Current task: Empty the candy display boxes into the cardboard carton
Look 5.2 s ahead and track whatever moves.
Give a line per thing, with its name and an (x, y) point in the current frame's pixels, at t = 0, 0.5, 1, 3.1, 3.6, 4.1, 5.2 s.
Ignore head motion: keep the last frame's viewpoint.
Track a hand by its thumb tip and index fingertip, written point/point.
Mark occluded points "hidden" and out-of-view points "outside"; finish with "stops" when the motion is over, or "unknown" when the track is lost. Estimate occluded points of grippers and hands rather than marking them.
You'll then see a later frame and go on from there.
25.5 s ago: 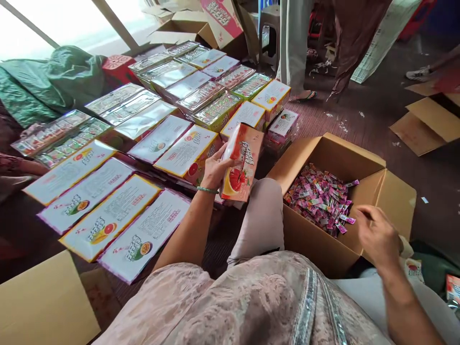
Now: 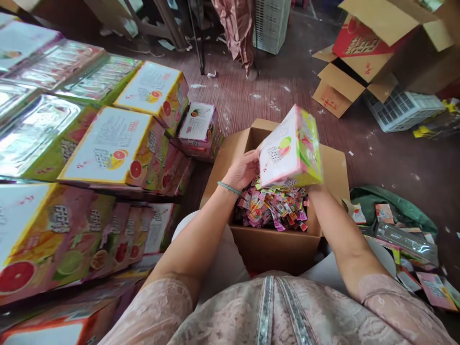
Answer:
green and pink candy box: (290, 151) (259, 140) (262, 157) hidden hidden hidden hidden
red-orange fruit candy box: (57, 330) (57, 330) (57, 330) (57, 330) (98, 322) (116, 273) (227, 263)
left hand: (259, 148)/(260, 147) (229, 134)/(247, 141) (254, 157)/(253, 147) (13, 298)/(17, 297) outside outside/(20, 304) unknown
right hand: (303, 149)/(296, 155) (299, 129)/(292, 143) (284, 151)/(269, 160) unknown

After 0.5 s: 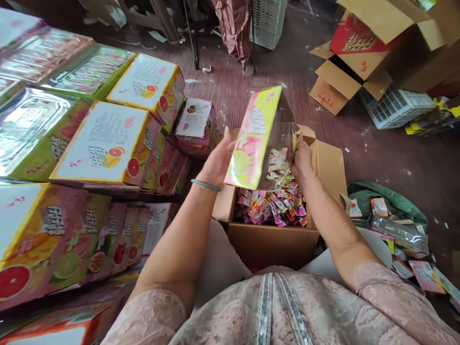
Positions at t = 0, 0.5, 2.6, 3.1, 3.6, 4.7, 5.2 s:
green and pink candy box: (260, 139) (265, 156) hidden hidden hidden hidden hidden
red-orange fruit candy box: (57, 332) (57, 332) (57, 332) (97, 329) (118, 275) (233, 259) (280, 166)
left hand: (231, 133)/(248, 140) (257, 156)/(255, 146) (15, 305)/(17, 304) outside outside/(23, 311) unknown
right hand: (299, 128)/(292, 142) (286, 149)/(270, 158) unknown

